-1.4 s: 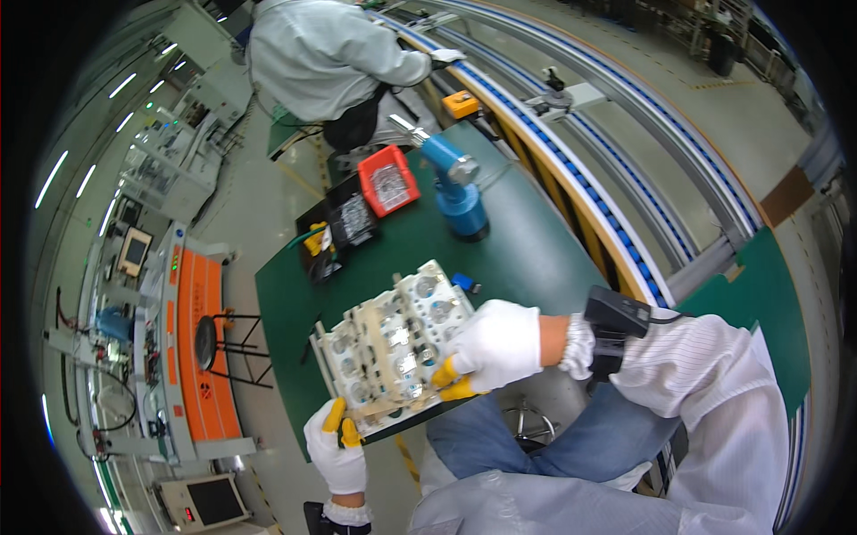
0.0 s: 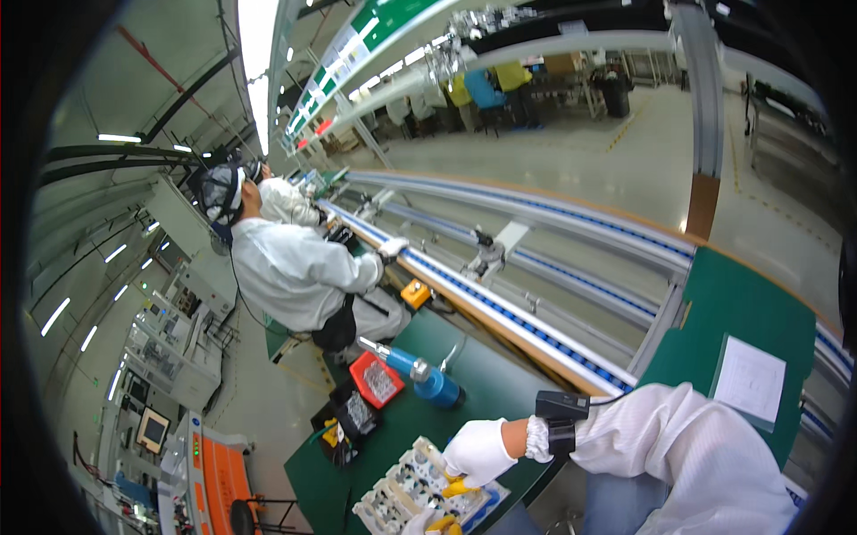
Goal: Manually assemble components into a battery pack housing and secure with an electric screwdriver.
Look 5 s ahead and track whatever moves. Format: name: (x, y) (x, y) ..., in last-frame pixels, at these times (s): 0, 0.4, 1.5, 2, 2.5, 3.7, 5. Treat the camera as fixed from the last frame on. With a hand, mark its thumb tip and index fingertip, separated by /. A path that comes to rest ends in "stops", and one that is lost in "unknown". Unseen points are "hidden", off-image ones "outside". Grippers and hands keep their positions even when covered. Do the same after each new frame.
left hand: (458, 528)/(451, 516) (600, 508)/(599, 509) (573, 504)/(574, 509) (581, 497)/(580, 498) (588, 488)/(587, 492) (302, 460)/(326, 444) (379, 472)/(379, 464)
right hand: (465, 484)/(470, 472) (724, 99)/(726, 89) unknown

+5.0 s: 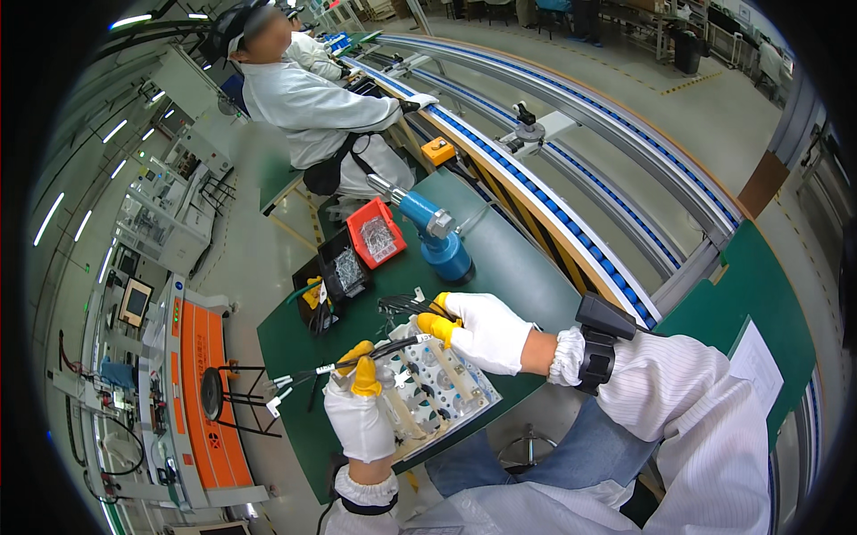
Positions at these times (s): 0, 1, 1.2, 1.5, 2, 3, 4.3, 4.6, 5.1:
black wire harness with white labels: (408, 334) (430, 353) (424, 349) (433, 351) (425, 328) (415, 348) (420, 369) (430, 368) (432, 361)
left hand: (360, 357)/(362, 346) (386, 362)/(393, 355) (391, 370)/(387, 356) (397, 389)/(392, 374) (373, 382)/(379, 371) (377, 392)/(368, 377) (370, 364)/(388, 370) (370, 348)/(387, 324) (395, 353)/(381, 328)
right hand: (425, 324)/(440, 328) (433, 320)/(443, 312) (452, 311)/(457, 293) (448, 306)/(453, 296) (443, 298)/(448, 299) (445, 304)/(454, 295) (418, 324)/(424, 317) (429, 328)/(435, 321) (425, 328)/(430, 321)

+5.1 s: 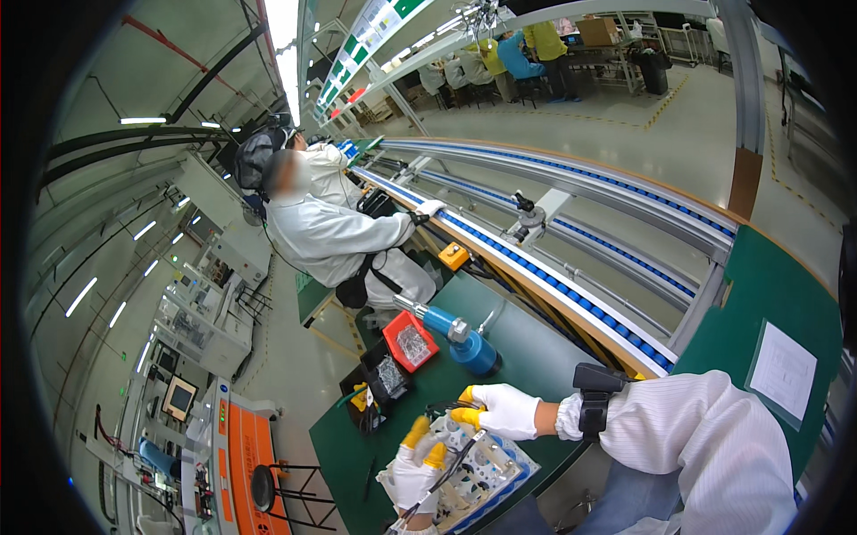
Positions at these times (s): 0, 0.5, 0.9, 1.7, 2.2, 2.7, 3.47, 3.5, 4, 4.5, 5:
black wire harness with white labels: (469, 444) (453, 433) (446, 433) (450, 451) (459, 438) (454, 431) (468, 458) (466, 458) (467, 458) (467, 452) (459, 447)
left hand: (436, 441)/(423, 423) (423, 452)/(412, 443) (430, 471)/(425, 464) (406, 464)/(398, 458) (437, 464)/(445, 458) (433, 478)/(432, 473) (428, 482)/(438, 482) (427, 481)/(437, 481) (435, 476)/(431, 471) (459, 493)/(455, 491) (452, 497)/(456, 492)
right hand: (458, 418)/(463, 412) (464, 400)/(474, 396) (469, 404)/(481, 401) (457, 433)/(465, 434) (452, 420)/(454, 421) (468, 413)/(476, 411) (484, 420)/(487, 410) (484, 420)/(487, 411) (492, 429)/(498, 417) (496, 428)/(503, 417) (475, 491)/(465, 480)

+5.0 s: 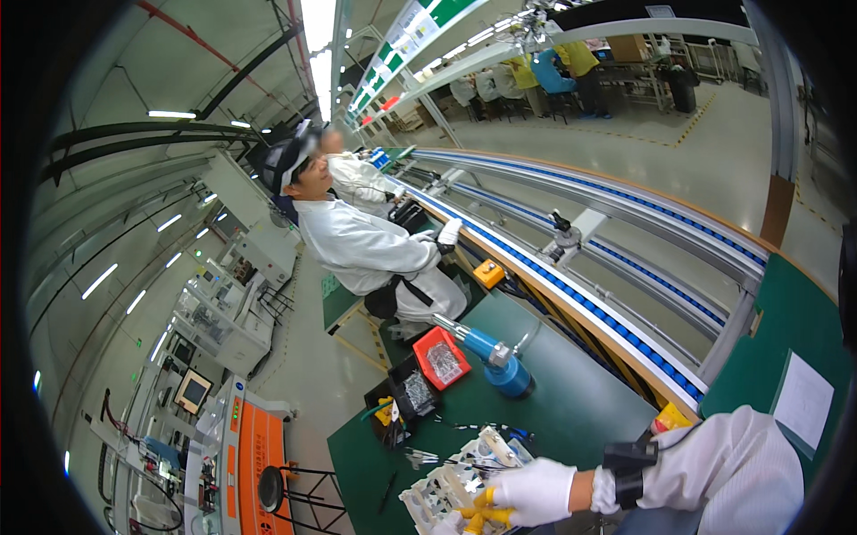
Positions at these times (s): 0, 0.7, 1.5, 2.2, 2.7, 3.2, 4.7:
black wire harness with white labels: (489, 469) (491, 464) (476, 482) (482, 474) (486, 468) (485, 480) (486, 485)
left hand: (476, 518)/(479, 513) (484, 515)/(480, 514) (476, 515)/(487, 511) (473, 518)/(484, 512) (477, 516)/(482, 509) (485, 515)/(488, 515) (421, 390)/(420, 393)
right hand: (501, 513)/(492, 502) (513, 508)/(499, 501) (519, 502)/(502, 496) (518, 499)/(504, 492) (520, 489)/(515, 485) (518, 503)/(513, 498) (524, 510)/(524, 501)

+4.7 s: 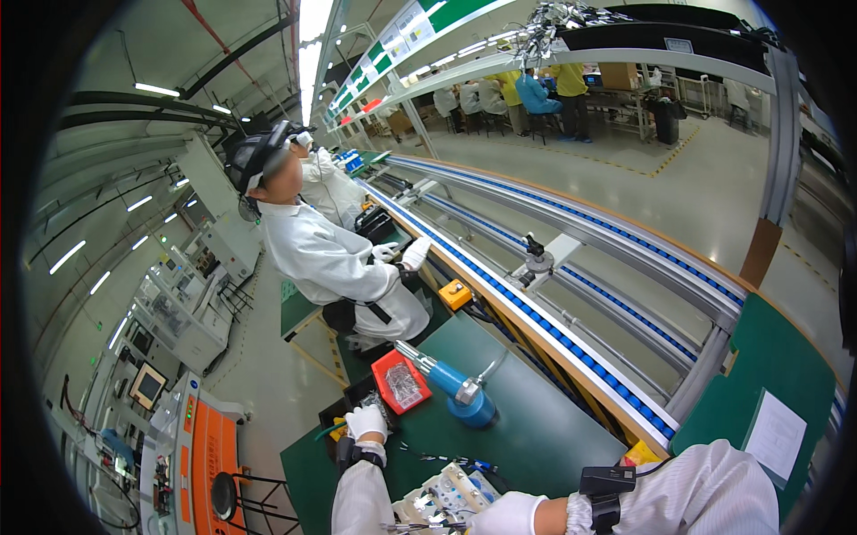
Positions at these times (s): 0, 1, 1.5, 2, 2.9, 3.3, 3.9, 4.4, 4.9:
black wire harness with white labels: (449, 526) (449, 533) (451, 519) (449, 520) (438, 523) (442, 525) (457, 494) (483, 505) (483, 505)
left hand: (375, 414)/(374, 416) (374, 501)/(372, 494) outside outside outside outside outside stops
right hand: outside outside outside outside outside outside (472, 530)/(477, 521) (448, 407)/(459, 369) (444, 367)/(446, 357)

